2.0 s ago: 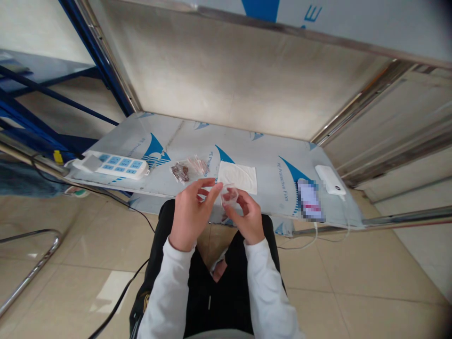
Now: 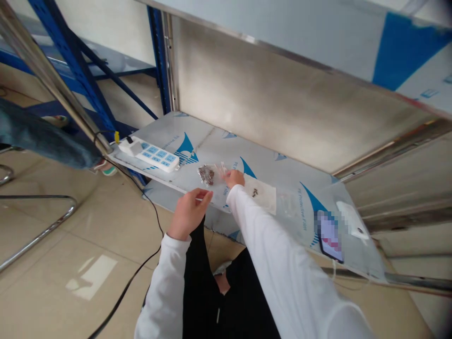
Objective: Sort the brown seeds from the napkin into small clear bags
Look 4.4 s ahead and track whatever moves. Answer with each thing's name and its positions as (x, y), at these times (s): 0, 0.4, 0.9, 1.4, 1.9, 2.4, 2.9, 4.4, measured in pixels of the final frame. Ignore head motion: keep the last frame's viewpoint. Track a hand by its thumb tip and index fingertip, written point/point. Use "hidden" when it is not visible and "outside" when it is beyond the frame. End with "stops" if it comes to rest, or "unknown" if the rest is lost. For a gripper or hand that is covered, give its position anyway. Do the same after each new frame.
small clear zip bag: (221, 173) (226, 174) (251, 211) (254, 216) (258, 222) (264, 221) (261, 217) (260, 187)
left hand: (212, 192)/(211, 197) (215, 186)/(214, 189) (253, 199)/(251, 199) (255, 209)/(253, 212) (256, 213)/(255, 214) (260, 212)/(259, 221) (257, 209)/(257, 211) (237, 198)/(234, 202)
right hand: (224, 175)/(226, 176) (235, 175)/(235, 175) (254, 208)/(250, 204) (258, 212)/(255, 213) (252, 235)/(263, 201) (258, 244)/(263, 198) (254, 225)/(262, 208) (268, 192)/(263, 185)

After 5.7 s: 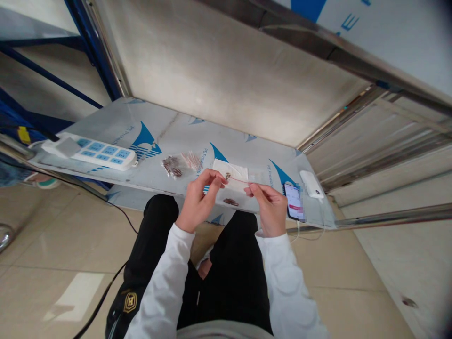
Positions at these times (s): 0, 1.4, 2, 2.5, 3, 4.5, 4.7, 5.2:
small clear zip bag: (234, 193) (248, 186) (242, 179) hidden hidden (262, 180) stops
small clear zip bag: hidden hidden hidden hidden hidden (190, 164) (215, 186) (236, 200)
left hand: (222, 179)/(226, 180) (213, 178)/(217, 175) (196, 174)/(200, 171) (192, 176)/(196, 174) (193, 180)/(198, 178) (183, 172)/(185, 172) (216, 175)/(215, 176) (239, 190)/(236, 192)
right hand: (252, 185)/(249, 185) (261, 174)/(254, 173) (241, 165)/(241, 166) unknown

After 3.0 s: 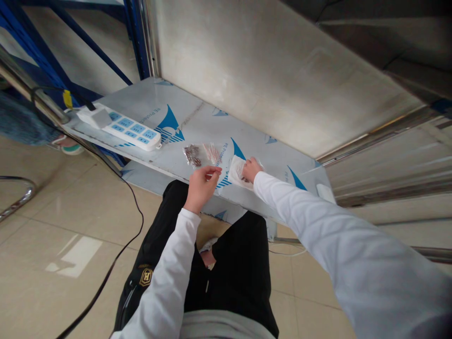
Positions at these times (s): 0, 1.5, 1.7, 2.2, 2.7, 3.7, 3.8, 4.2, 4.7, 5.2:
small clear zip bag: hidden (217, 155) (245, 182) (267, 201) (263, 200) (265, 205) (267, 207) (268, 207) (274, 211) (268, 208)
left hand: (218, 173)/(221, 172) (212, 163)/(211, 163) (245, 172)/(241, 172) (267, 192)/(262, 193) (262, 190)/(258, 192) (267, 195)/(265, 200) (268, 195)/(264, 199) (274, 200)/(267, 201) (263, 204)/(260, 207) (263, 201)/(264, 200)

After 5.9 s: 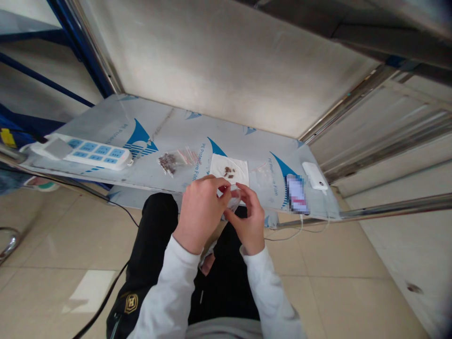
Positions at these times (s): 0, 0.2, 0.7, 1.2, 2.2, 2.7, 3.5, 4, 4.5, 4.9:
small clear zip bag: (234, 201) (233, 201) (239, 174) (225, 167) (256, 176) (262, 175) stops
small clear zip bag: hidden hidden hidden hidden hidden hidden (185, 174) (229, 190) (228, 198) (241, 196)
left hand: (227, 190)/(231, 189) (219, 176)/(219, 180) (196, 168)/(198, 172) (184, 168)/(187, 173) (188, 175)/(188, 178) (176, 175)/(177, 180) (183, 164)/(186, 167) (231, 181)/(229, 184) (230, 188)/(229, 193) (231, 193)/(228, 198)
right hand: (224, 207)/(237, 186) (236, 197)/(241, 188) (234, 168)/(238, 164) (235, 171)/(229, 167) (255, 171)/(260, 165) (225, 155)/(227, 149) (185, 172)/(182, 172) (232, 188)/(230, 183) (230, 193)/(224, 191) (249, 191)/(246, 191)

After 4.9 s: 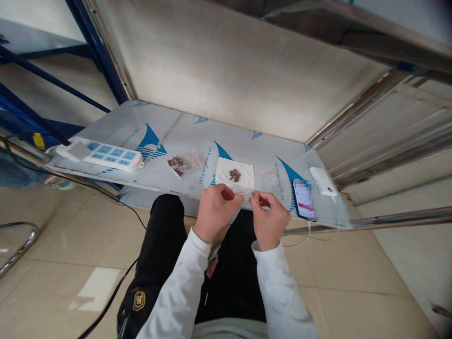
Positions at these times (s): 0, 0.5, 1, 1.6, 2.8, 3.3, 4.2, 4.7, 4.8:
small clear zip bag: (246, 200) (238, 207) (241, 212) (238, 202) (231, 169) (237, 167) (269, 178) (240, 168) (237, 167)
left hand: (237, 196)/(233, 201) (235, 196)/(234, 207) (234, 198)/(229, 211) (228, 189)/(224, 200) (194, 169)/(197, 185) (195, 171)/(197, 185) (205, 177)/(204, 189) (196, 175)/(196, 186) (192, 175)/(194, 186)
right hand: (254, 195)/(252, 194) (231, 225)/(238, 186) (231, 224)/(238, 198) (226, 211)/(236, 191) (237, 165)/(237, 168) (244, 172)/(237, 162) (270, 178)/(275, 175) (247, 170)/(243, 163) (245, 168)/(241, 164)

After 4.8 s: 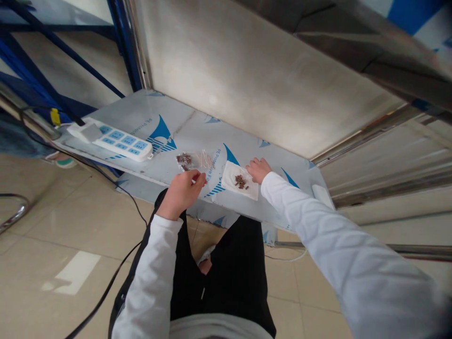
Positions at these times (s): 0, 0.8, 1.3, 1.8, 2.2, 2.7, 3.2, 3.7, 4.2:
small clear zip bag: (244, 173) (239, 173) (245, 180) (253, 180) (254, 177) (262, 178) (276, 190) stops
left hand: (205, 176)/(204, 187) (219, 184)/(217, 189) (234, 191)/(232, 186) (244, 181)/(244, 179) (239, 180)/(238, 179) (241, 175)/(240, 175) (198, 163)/(191, 157) (197, 159)/(196, 158) (194, 172)/(193, 166)
right hand: (252, 176)/(248, 171) (250, 174)/(246, 172) (241, 178)/(253, 180) (243, 175)/(254, 178) (248, 172)/(246, 169) (260, 173)/(255, 175) (280, 189)/(293, 190) (248, 174)/(243, 176) (213, 154)/(209, 156)

